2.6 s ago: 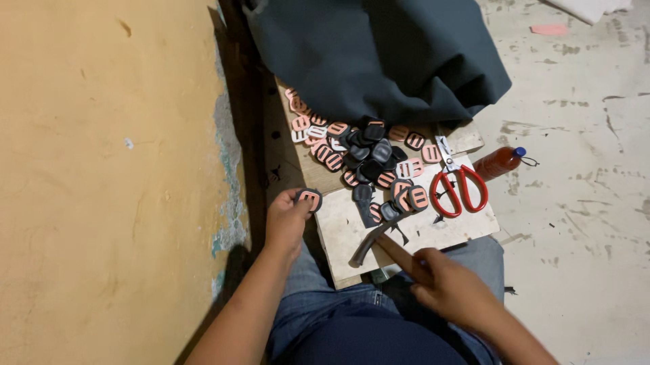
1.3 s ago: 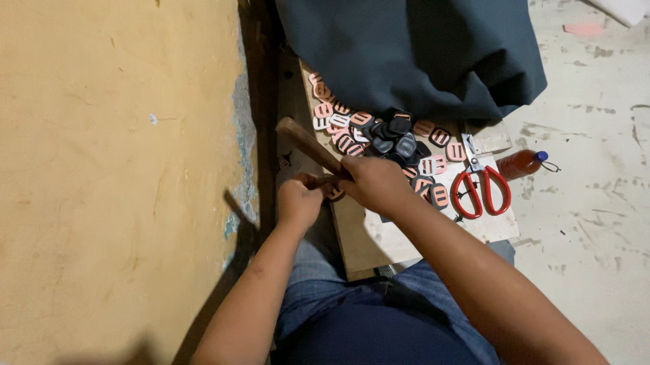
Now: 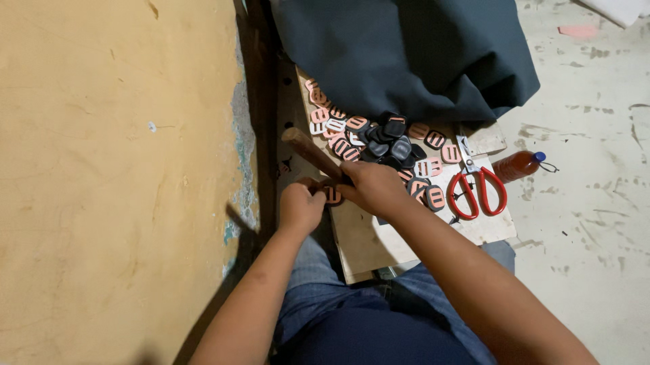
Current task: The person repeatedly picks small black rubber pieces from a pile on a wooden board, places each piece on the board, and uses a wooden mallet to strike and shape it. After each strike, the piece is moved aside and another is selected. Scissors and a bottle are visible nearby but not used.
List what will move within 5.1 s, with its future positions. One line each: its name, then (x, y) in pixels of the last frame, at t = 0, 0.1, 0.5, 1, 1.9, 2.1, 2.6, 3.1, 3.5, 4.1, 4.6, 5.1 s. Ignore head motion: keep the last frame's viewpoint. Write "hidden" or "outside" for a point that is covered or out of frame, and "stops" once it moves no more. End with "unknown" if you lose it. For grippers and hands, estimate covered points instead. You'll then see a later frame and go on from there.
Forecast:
wooden-handled hammer: (328, 166) (326, 167) (329, 166) (327, 167) (332, 166) (338, 172) (339, 172) (341, 169) (335, 163) stops

